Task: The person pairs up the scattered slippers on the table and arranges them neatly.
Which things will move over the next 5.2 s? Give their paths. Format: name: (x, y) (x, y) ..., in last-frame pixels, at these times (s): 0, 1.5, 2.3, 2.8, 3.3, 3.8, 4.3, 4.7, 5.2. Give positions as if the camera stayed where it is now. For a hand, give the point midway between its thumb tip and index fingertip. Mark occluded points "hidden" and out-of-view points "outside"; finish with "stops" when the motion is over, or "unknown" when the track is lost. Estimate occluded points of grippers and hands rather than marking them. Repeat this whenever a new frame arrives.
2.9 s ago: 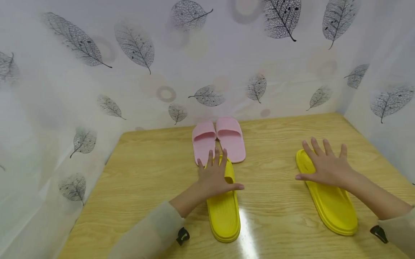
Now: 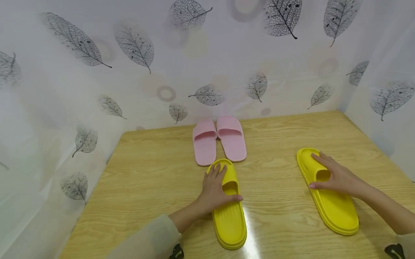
yellow slipper: (227, 204) (234, 206) (240, 205) (244, 204) (247, 203) (250, 203) hidden hidden hidden

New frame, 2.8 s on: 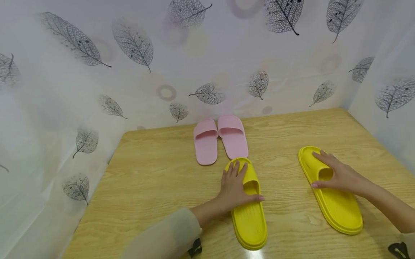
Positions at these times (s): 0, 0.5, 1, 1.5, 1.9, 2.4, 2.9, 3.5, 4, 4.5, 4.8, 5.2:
yellow slipper: (246, 204) (249, 203) (252, 202) hidden hidden hidden hidden (273, 200) hidden hidden hidden hidden

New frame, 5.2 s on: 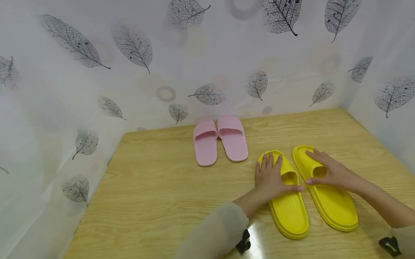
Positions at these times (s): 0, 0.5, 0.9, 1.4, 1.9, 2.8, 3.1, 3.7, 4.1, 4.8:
yellow slipper: (325, 188) (324, 187) (322, 186) (319, 185) (316, 182) (315, 181) (315, 181) (315, 181) (315, 180) (314, 178)
right hand: (308, 167) (307, 166) (306, 165) (302, 163) (300, 160) (303, 165) (307, 175) (319, 211) stops

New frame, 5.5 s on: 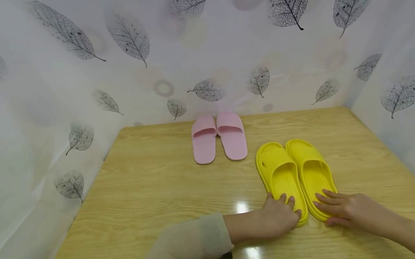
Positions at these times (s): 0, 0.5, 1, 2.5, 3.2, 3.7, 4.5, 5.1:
yellow slipper: (281, 183) (281, 182) (279, 179) (276, 168) (274, 163) (274, 159) (273, 155) (273, 154)
yellow slipper: (313, 179) (312, 178) (310, 175) (306, 165) (303, 160) (302, 156) (300, 152) (300, 151)
left hand: (299, 221) (298, 220) (296, 217) (292, 202) (288, 195) (288, 190) (288, 184) (287, 184)
right hand: (319, 217) (318, 215) (318, 211) (313, 197) (310, 191) (309, 186) (306, 180) (305, 179)

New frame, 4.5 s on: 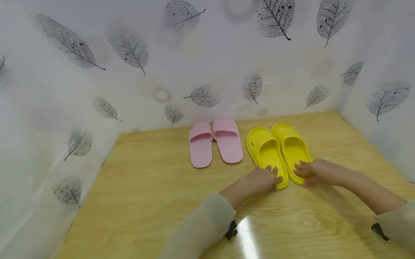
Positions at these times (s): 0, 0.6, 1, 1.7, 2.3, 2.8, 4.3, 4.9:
yellow slipper: (267, 157) (267, 156) (267, 155) (266, 153) (264, 151) (264, 149) (261, 143) (260, 140)
yellow slipper: (292, 153) (292, 152) (291, 151) (290, 149) (289, 147) (289, 146) (286, 141) (285, 138)
left hand: (282, 185) (281, 185) (281, 183) (280, 180) (276, 177) (275, 175) (273, 167) (271, 162)
right hand: (299, 181) (298, 180) (297, 178) (297, 175) (295, 172) (295, 171) (293, 166) (291, 162)

